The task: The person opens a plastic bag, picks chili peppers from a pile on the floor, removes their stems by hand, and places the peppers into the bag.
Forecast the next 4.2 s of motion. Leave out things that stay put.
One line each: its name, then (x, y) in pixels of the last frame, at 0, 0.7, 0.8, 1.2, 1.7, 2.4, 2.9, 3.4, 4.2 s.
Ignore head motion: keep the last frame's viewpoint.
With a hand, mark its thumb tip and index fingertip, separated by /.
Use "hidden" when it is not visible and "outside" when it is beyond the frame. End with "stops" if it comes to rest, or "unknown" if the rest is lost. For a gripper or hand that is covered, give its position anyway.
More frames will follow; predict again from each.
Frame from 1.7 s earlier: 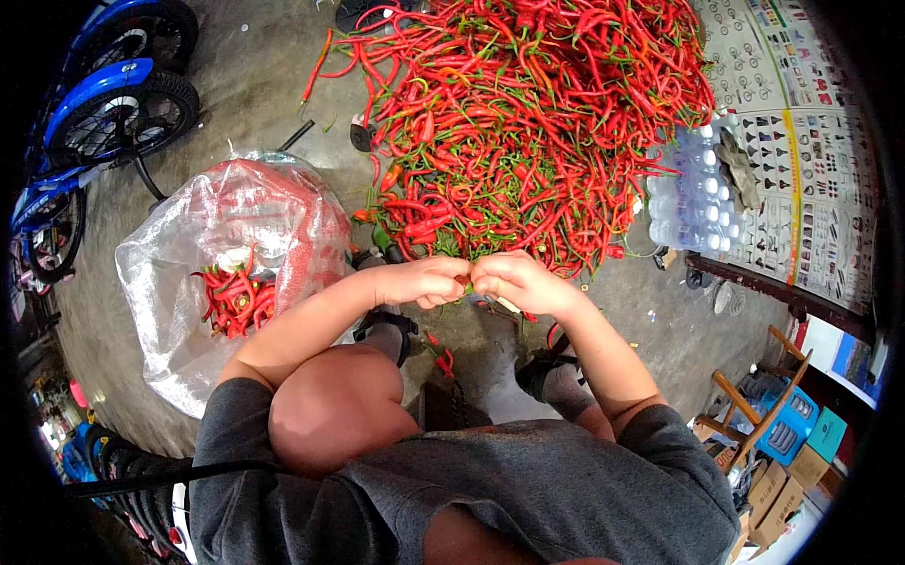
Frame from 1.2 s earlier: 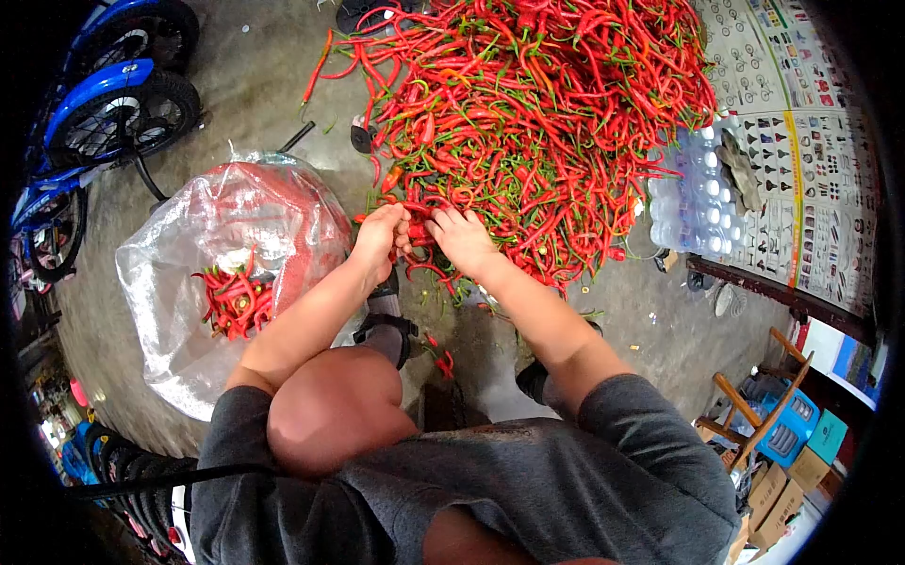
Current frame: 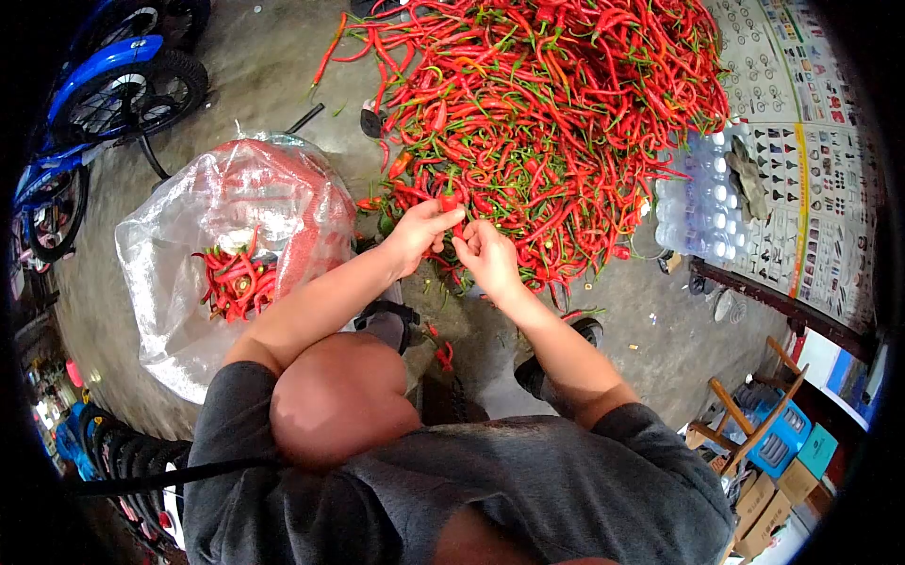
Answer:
bunch of red chili peppers: (447, 209) (460, 250) (447, 249) (404, 201) (429, 219) (409, 213) (430, 207) (415, 213) (435, 227)
left hand: (460, 211)/(461, 212) (453, 264)/(456, 248) (444, 256)/(449, 241) (424, 196)/(420, 212) (452, 191)/(455, 200) (432, 191)/(438, 187) (457, 196)/(459, 193) (430, 186)/(437, 186) (462, 218)/(469, 205)
right hand: (456, 242)/(470, 240) (490, 241)/(488, 253) (531, 206)/(523, 211) (461, 215)/(480, 214) (436, 281)/(440, 275) (473, 185)/(473, 187) (463, 209)/(458, 227) (468, 250)/(464, 230) (482, 215)/(491, 210)

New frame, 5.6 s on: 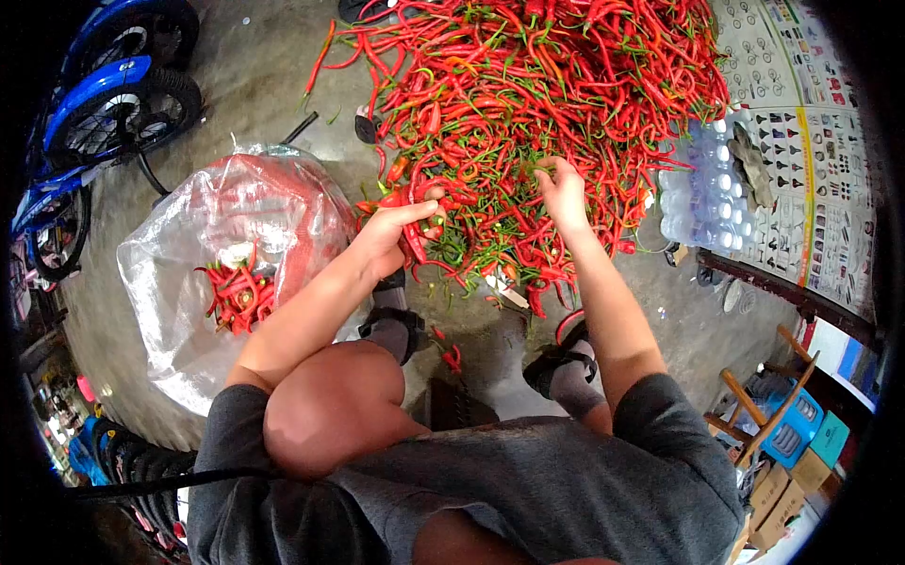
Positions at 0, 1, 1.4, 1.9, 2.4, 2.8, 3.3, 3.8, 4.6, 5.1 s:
bunch of red chili peppers: (414, 226) (418, 231) (416, 230) (437, 233) (324, 222) (250, 296) hidden hidden hidden hidden
short thick red chili pepper: hidden hidden (538, 188) (466, 222) (333, 275) hidden hidden hidden hidden hidden
red chili pepper: hidden hidden hidden hidden hidden (545, 189) (491, 223) (490, 231) (429, 214) (464, 252)
orange-red chili pepper: hidden hidden hidden hidden hidden hidden hidden hidden (498, 196) (478, 267)
left hand: (435, 206)/(441, 195) (437, 206)/(446, 207) (432, 202)/(436, 201) (452, 207)/(464, 205) (358, 236)/(352, 218) (234, 296)/(219, 267) (476, 202)/(491, 210) (486, 236)/(485, 247) (441, 226)/(443, 217) (463, 262)/(488, 247)
right hand: (542, 173)/(542, 166) (539, 195)/(532, 172) (539, 187)/(536, 174) (486, 228)/(492, 219) (473, 265)/(466, 255) (544, 209)/(540, 197) (494, 245)/(499, 230) (510, 217)/(505, 223) (497, 206)/(498, 202) (497, 269)/(495, 266)

